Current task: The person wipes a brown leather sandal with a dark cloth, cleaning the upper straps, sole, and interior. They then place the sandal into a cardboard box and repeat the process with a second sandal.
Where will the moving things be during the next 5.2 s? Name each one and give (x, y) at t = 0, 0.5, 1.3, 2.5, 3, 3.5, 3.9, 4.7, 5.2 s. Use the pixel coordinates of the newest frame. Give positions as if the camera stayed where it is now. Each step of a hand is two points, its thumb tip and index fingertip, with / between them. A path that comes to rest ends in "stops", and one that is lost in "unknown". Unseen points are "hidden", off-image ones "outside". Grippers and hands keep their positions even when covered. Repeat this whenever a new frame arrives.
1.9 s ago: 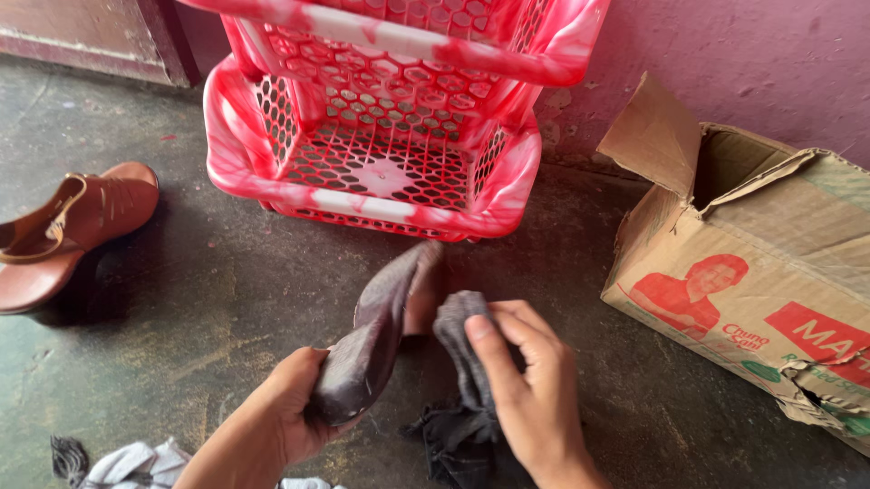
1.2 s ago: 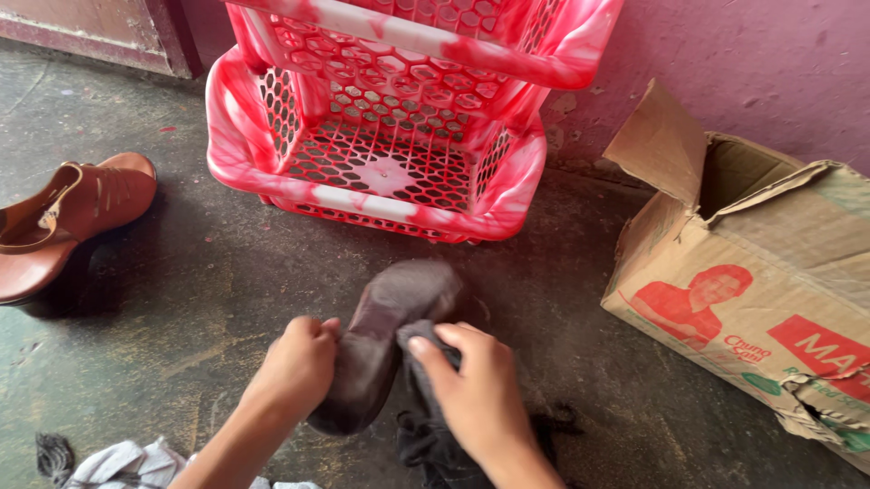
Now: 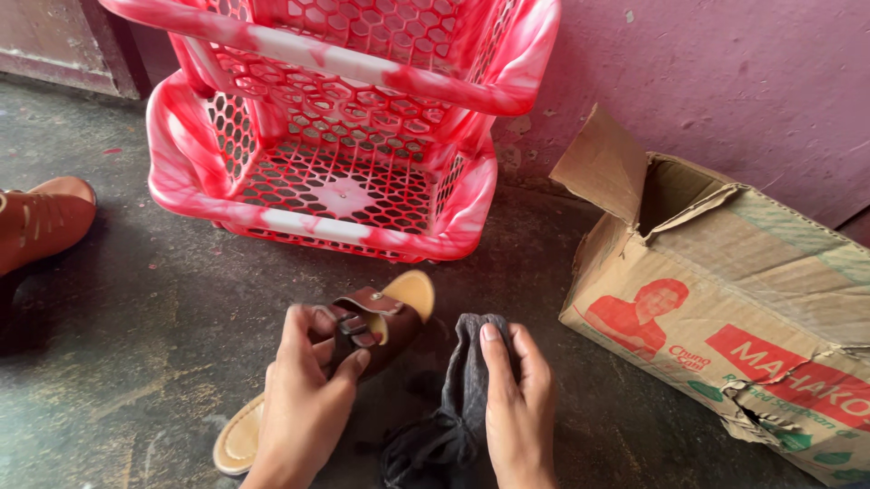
brown leather buckle sandal with tan insole: (337, 356) (330, 375) (329, 367) (335, 374) (336, 370) (334, 375) (335, 371) (365, 362) (354, 367)
dark gray tasseled cloth: (455, 407) (414, 418) (390, 414) (388, 341) (411, 392) (409, 354) (402, 378) (482, 412) (406, 337)
left hand: (357, 360)/(325, 339) (372, 370)/(356, 348) (366, 370)/(371, 334) (346, 321)/(360, 303) (344, 324)/(366, 330) (344, 320)/(370, 332) (362, 318)/(367, 336) (399, 395)/(428, 341) (394, 390)/(402, 368)
right hand: (490, 328)/(475, 331) (421, 366)/(438, 341) (407, 431)/(392, 372) (399, 362)/(372, 321) (435, 410)/(418, 354) (426, 390)/(415, 331) (397, 427)/(398, 365) (518, 397)/(498, 355) (442, 383)/(399, 330)

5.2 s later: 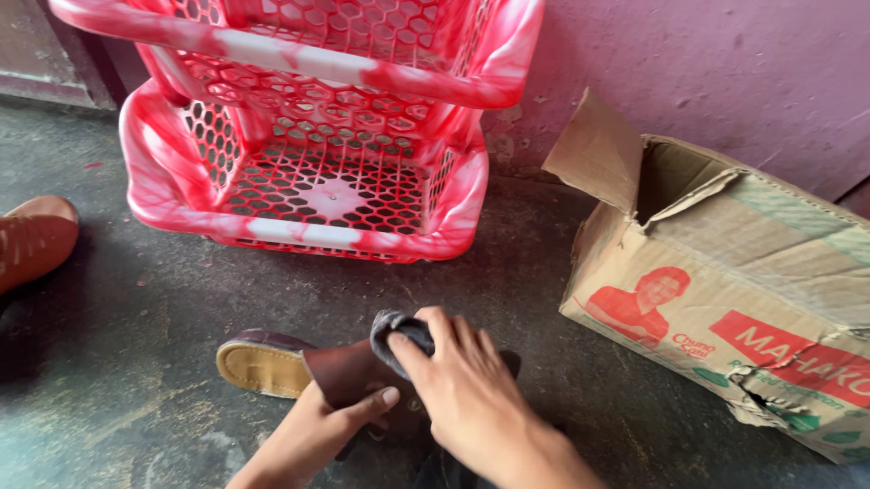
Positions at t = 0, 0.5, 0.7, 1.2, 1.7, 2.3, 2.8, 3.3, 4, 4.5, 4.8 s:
brown leather buckle sandal with tan insole: (351, 375) (344, 391) (340, 406) (351, 404) (356, 414) (313, 359) (324, 357) (339, 343) (337, 338) (334, 335) (334, 344)
dark gray tasseled cloth: (401, 342) (391, 368) (368, 394) (294, 320) (415, 414) (346, 342) (334, 335) (374, 343) (375, 321) (352, 363) (325, 310)
left hand: (393, 397)/(402, 374) (315, 344)/(361, 379) (297, 345)/(338, 392) (292, 338)/(337, 398) (315, 337)/(346, 391) (303, 349)/(331, 343) (328, 352)/(342, 337) (341, 333)/(356, 334) (338, 304)/(362, 321) (305, 288)/(361, 320) (285, 280)/(348, 313)
right hand: (441, 388)/(393, 336) (443, 423)/(396, 359) (432, 455)/(374, 396) (320, 334)/(274, 313) (499, 433)/(417, 408) (395, 383)/(371, 341) (363, 394)/(348, 341) (408, 390)/(378, 328) (404, 375)/(381, 327) (380, 434)/(334, 364) (340, 332)/(321, 309)

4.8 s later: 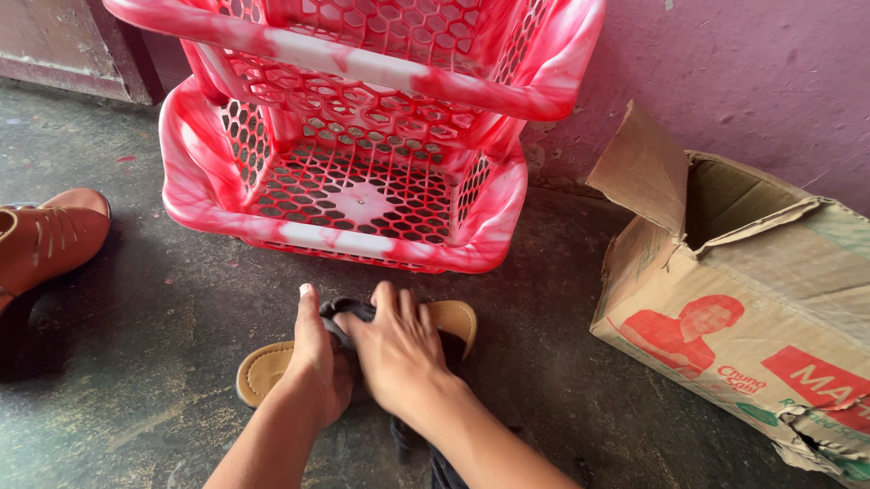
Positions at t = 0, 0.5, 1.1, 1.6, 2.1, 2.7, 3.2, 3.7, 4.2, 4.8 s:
dark gray tasseled cloth: (348, 319) (368, 368) (386, 351) (399, 361) (443, 456) (425, 342) (423, 405) (427, 351) (430, 425) (461, 398)
left hand: (307, 286)/(368, 321) (286, 296)/(383, 322) (354, 294)/(379, 322) (358, 298)/(377, 304) (333, 286)/(379, 321) (392, 322)/(375, 336) (374, 321)/(396, 342) (378, 322)/(392, 342) (416, 369)/(395, 356) (426, 355)/(398, 356)
right hand: (363, 343)/(343, 318) (374, 404)/(392, 360) (400, 430)/(389, 339) (418, 430)/(406, 351) (358, 457)/(387, 428) (439, 405)/(416, 334) (429, 452)/(425, 396) (431, 415)/(432, 335) (441, 457)/(427, 402) (446, 418)/(461, 367)

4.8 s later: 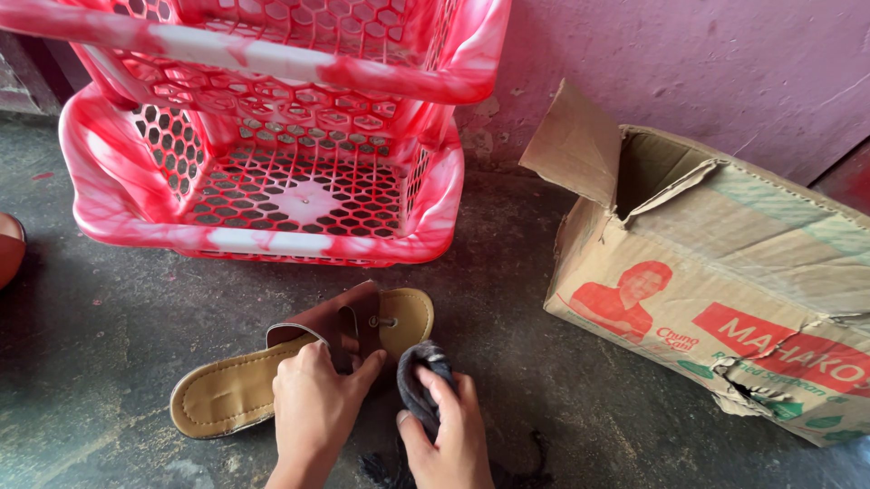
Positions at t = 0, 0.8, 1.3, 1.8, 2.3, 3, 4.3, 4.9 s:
brown leather buckle sandal with tan insole: (307, 359) (301, 369) (308, 367) (312, 367) (307, 368) (308, 368) (317, 373) (318, 380)
dark gray tasseled cloth: (419, 394) (414, 401) (423, 389) (415, 384) (439, 435) (435, 380) (398, 425) (376, 351)
left hand: (378, 354)/(351, 358) (382, 364)/(340, 364) (387, 378)/(361, 360) (392, 382)/(364, 368) (386, 384)/(367, 366) (393, 380)/(362, 368) (373, 365)/(373, 355) (366, 329)/(359, 367)
right hand: (405, 416)/(418, 362) (423, 397)/(398, 337) (437, 414)/(416, 346) (434, 434)/(407, 358) (431, 378)/(384, 349) (459, 388)/(415, 340) (389, 471)/(391, 408) (383, 420)/(370, 354)

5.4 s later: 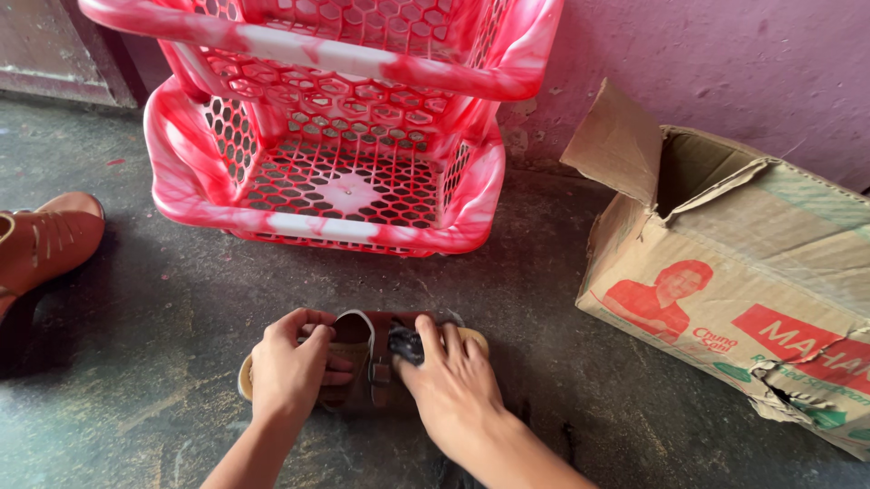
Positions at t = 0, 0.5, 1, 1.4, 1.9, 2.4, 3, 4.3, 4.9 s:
brown leather buckle sandal with tan insole: (362, 361) (363, 370) (385, 402) (378, 363) (377, 360) (373, 362) (380, 362) (376, 352) (373, 359)
dark gray tasseled cloth: (405, 346) (412, 375) (480, 408) (387, 398) (457, 419) (362, 396) (382, 382) (449, 418) (458, 415)
left hand: (323, 330)/(333, 322) (335, 333)/(340, 327) (342, 362)/(333, 362) (344, 359)/(341, 367) (373, 295)/(378, 294) (386, 306)/(377, 300) (400, 340)/(394, 317) (379, 283)/(374, 285) (371, 297)/(365, 302)
right hand: (431, 384)/(402, 358) (438, 419)/(414, 408) (484, 352)/(472, 316) (387, 440)/(378, 394) (359, 383)/(366, 365) (381, 428)/(370, 399) (400, 402)/(393, 392) (350, 412)/(352, 384) (368, 401)/(366, 378)

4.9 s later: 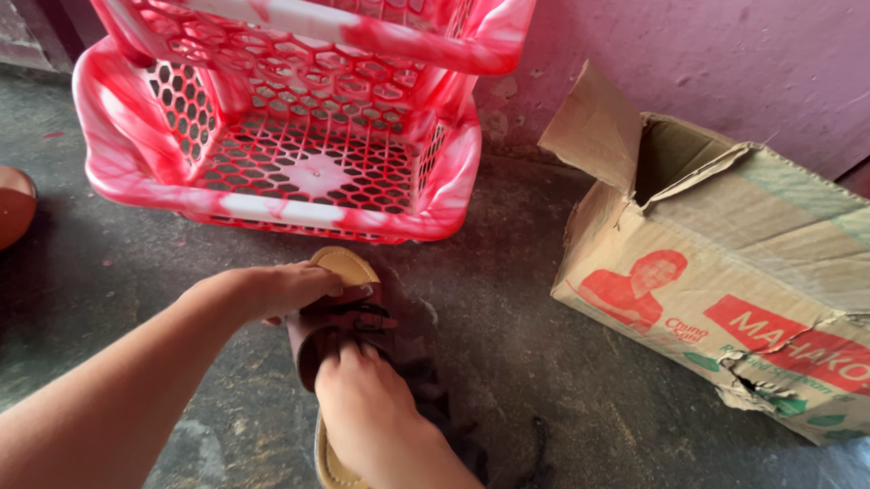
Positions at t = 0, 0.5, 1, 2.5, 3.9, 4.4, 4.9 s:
brown leather buckle sandal with tan insole: (347, 350) (349, 356) (342, 343) (332, 383) (319, 360) (317, 354) (371, 330)
dark gray tasseled cloth: (432, 407) (418, 428) (416, 408) (347, 351) (381, 361) (400, 341) (513, 353)
left hand: (344, 287)/(339, 292) (345, 301)/(336, 274) (325, 310)/(327, 271) (274, 398)/(317, 376) (335, 334)/(342, 347) (334, 333)/(326, 338) (357, 310)/(376, 321)
right hand: (339, 395)/(338, 371) (352, 463)/(342, 429) (353, 452)/(326, 395) (308, 356)/(299, 325) (389, 343)/(386, 308) (422, 361)/(413, 318) (563, 252)/(545, 265)

